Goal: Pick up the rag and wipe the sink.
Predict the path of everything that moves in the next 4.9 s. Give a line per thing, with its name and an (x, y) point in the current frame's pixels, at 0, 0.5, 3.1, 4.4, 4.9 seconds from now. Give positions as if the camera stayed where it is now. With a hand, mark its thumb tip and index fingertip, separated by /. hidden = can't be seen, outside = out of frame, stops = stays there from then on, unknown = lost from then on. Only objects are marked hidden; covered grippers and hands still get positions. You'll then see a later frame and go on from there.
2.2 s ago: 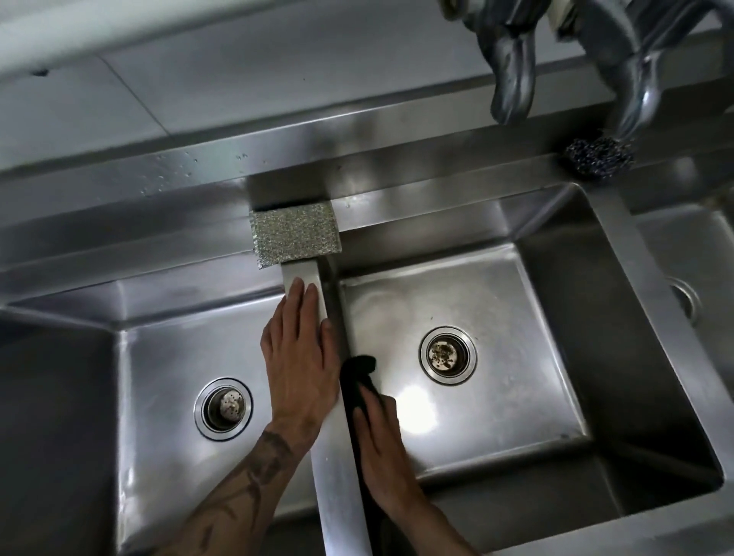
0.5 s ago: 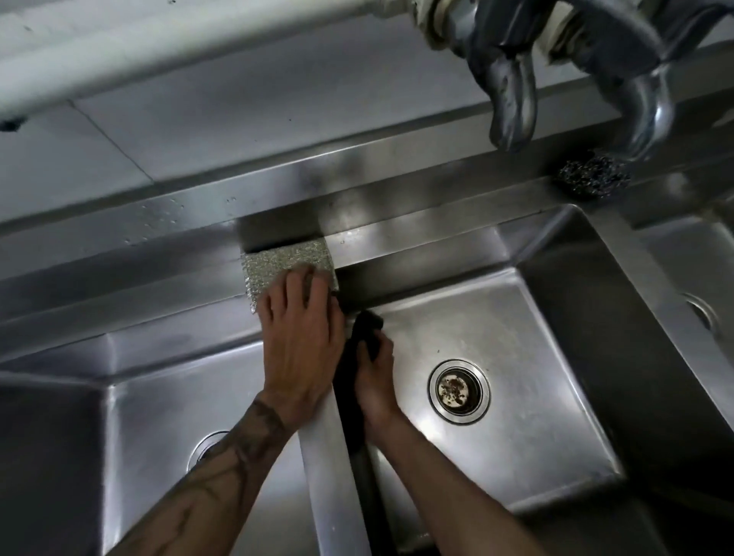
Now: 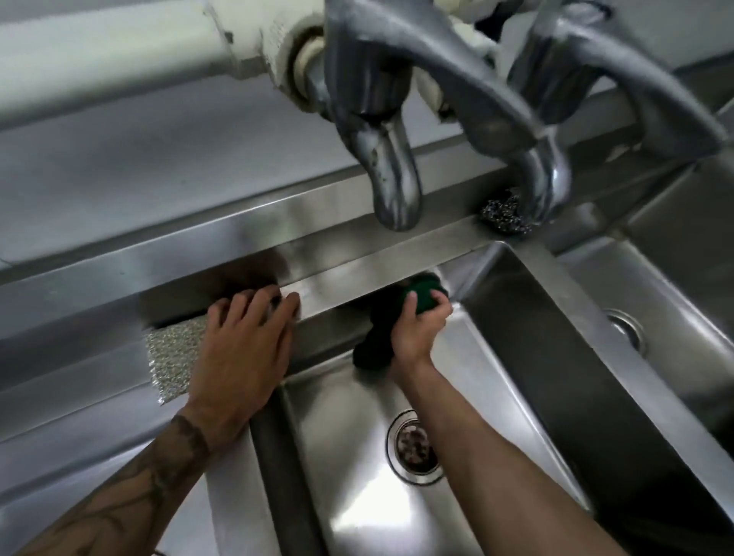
dark green rag: (396, 315) (344, 335) (576, 437) outside outside
left hand: (285, 324)/(283, 298) (286, 323)/(286, 298) (292, 429)/(294, 396) (370, 480)/(353, 436) (638, 324)/(593, 299)
right hand: (412, 296)/(429, 295) (333, 330)/(358, 320) (606, 433)/(630, 459) outside outside

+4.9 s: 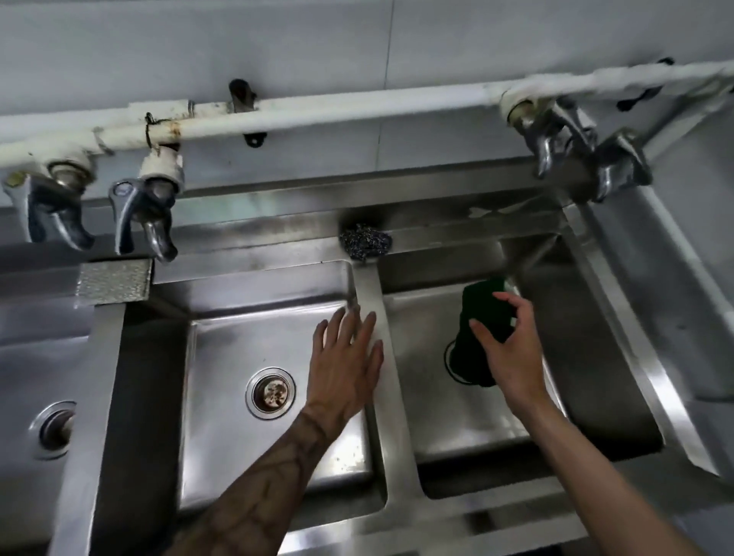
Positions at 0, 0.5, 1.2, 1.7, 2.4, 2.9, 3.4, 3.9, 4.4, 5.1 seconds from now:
dark green rag: (479, 327) (432, 305) (413, 312) (452, 309) (410, 315) (509, 343) (436, 331) (445, 383) (450, 394) (516, 366)
left hand: (374, 342)/(368, 318) (395, 319)/(379, 297) (393, 319)/(378, 296) (394, 319)/(380, 297) (396, 317)/(382, 296) (398, 317)/(382, 296) (397, 316)/(382, 295) (396, 317)/(381, 296) (396, 325)/(377, 304) (399, 339)/(381, 315)
right hand: (472, 323)/(495, 296) (421, 311)/(435, 277) (409, 317)/(406, 302) (442, 317)/(443, 299) (407, 337)/(401, 316) (506, 356)/(505, 336) (428, 338)/(426, 320) (449, 408)/(440, 381) (460, 422)/(447, 394) (518, 381)/(510, 356)

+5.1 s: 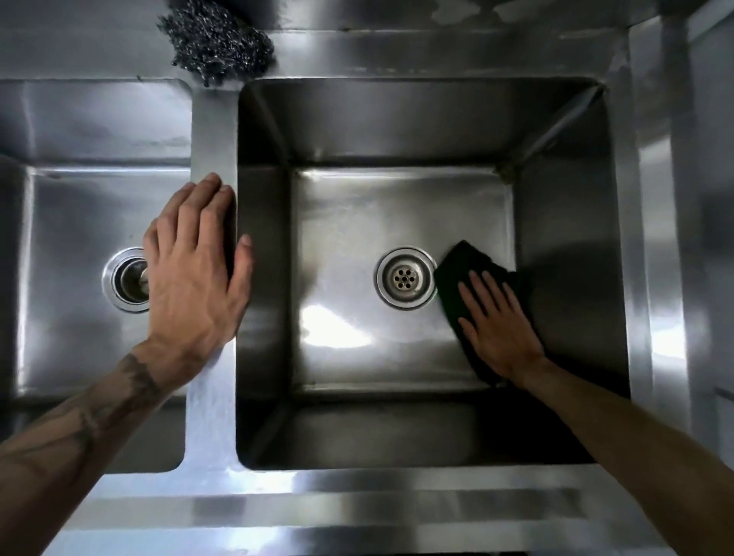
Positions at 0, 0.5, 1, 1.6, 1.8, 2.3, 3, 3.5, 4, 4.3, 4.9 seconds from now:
dark green rag: (473, 296) (418, 347) (339, 355) (400, 335) (334, 322) (465, 319) (356, 399) (456, 411) (278, 384) (269, 257) (273, 169)
left hand: (243, 235)/(221, 190) (245, 236)/(221, 190) (245, 236)/(222, 189) (244, 245)/(221, 190) (242, 246)/(222, 192) (243, 249)/(221, 192) (243, 248)/(218, 193) (246, 250)/(221, 196) (239, 235)/(221, 194) (230, 232)/(226, 196) (237, 233)/(227, 200)
right hand: (467, 316)/(468, 282) (436, 379)/(411, 357) (355, 387)/(332, 368) (402, 376)/(384, 337) (324, 365)/(311, 326) (455, 359)/(461, 318) (345, 407)/(349, 377) (435, 409)/(446, 380) (269, 356)/(292, 352) (255, 258)/(275, 237) (261, 170)/(279, 154)

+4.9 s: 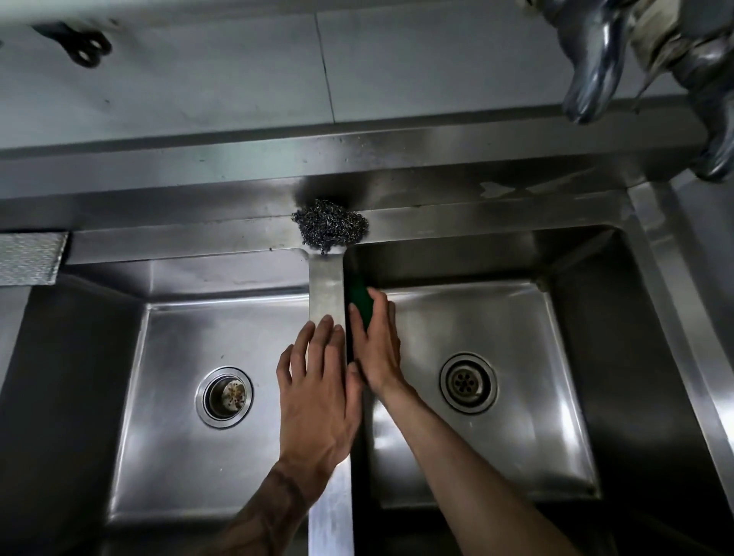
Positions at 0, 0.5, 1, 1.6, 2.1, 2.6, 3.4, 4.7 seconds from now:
dark green rag: (361, 304) (404, 272) (553, 257) (454, 207) (450, 213) (625, 224) (669, 298) outside
left hand: (346, 363)/(333, 334) (348, 365)/(332, 334) (351, 365)/(333, 333) (352, 366)/(336, 333) (357, 340)/(340, 322) (362, 343)/(338, 319) (363, 346)/(340, 320) (362, 361)/(341, 333)
right hand: (355, 306)/(364, 290) (407, 259)/(418, 250) (551, 251)/(568, 258) (442, 208)/(468, 197) (429, 216)/(454, 199) (647, 208)/(677, 187) (671, 296)/(717, 287) outside

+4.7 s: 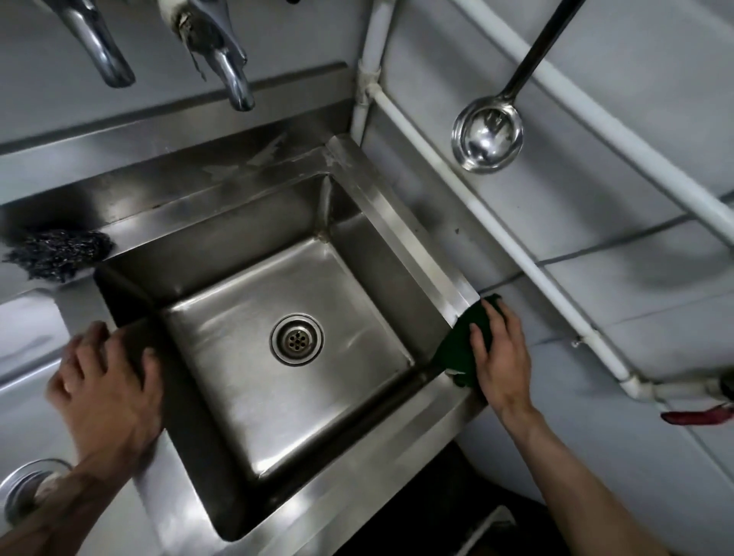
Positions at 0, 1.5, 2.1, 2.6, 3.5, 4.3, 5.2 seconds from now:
dark green rag: (468, 342) outside (122, 471) (57, 326) outside outside outside
left hand: (146, 355)/(119, 344) outside outside outside outside outside outside
right hand: (475, 329)/(485, 306) outside (94, 475)/(145, 420) (55, 296)/(102, 284) outside outside outside

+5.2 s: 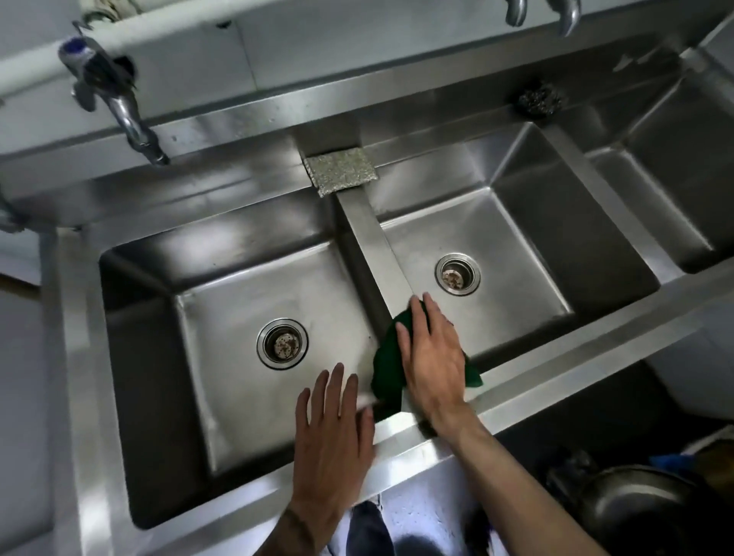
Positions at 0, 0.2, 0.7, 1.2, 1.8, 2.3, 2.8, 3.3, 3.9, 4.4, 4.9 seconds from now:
dark green rag: (407, 358) (378, 281) (362, 251) (417, 367) (225, 541) outside (79, 538) (66, 321) (78, 258) (210, 217) (170, 409)
left hand: (360, 410)/(344, 382) (361, 408)/(347, 383) (362, 409)/(348, 385) (358, 410)/(344, 386) (121, 497)/(110, 469) (57, 507)/(67, 472) (45, 461)/(41, 429) (30, 400)/(6, 376) (70, 362)/(58, 339) (75, 365)/(61, 346) (164, 425)/(190, 393)
right hand: (403, 324)/(420, 300) (368, 253)/(385, 234) (361, 218)/(379, 219) (425, 343)/(429, 316) outside/(204, 506) outside/(135, 537) (64, 504)/(88, 449) (50, 289)/(79, 262) (85, 237)/(97, 225) (245, 180)/(270, 175) (171, 390)/(185, 377)

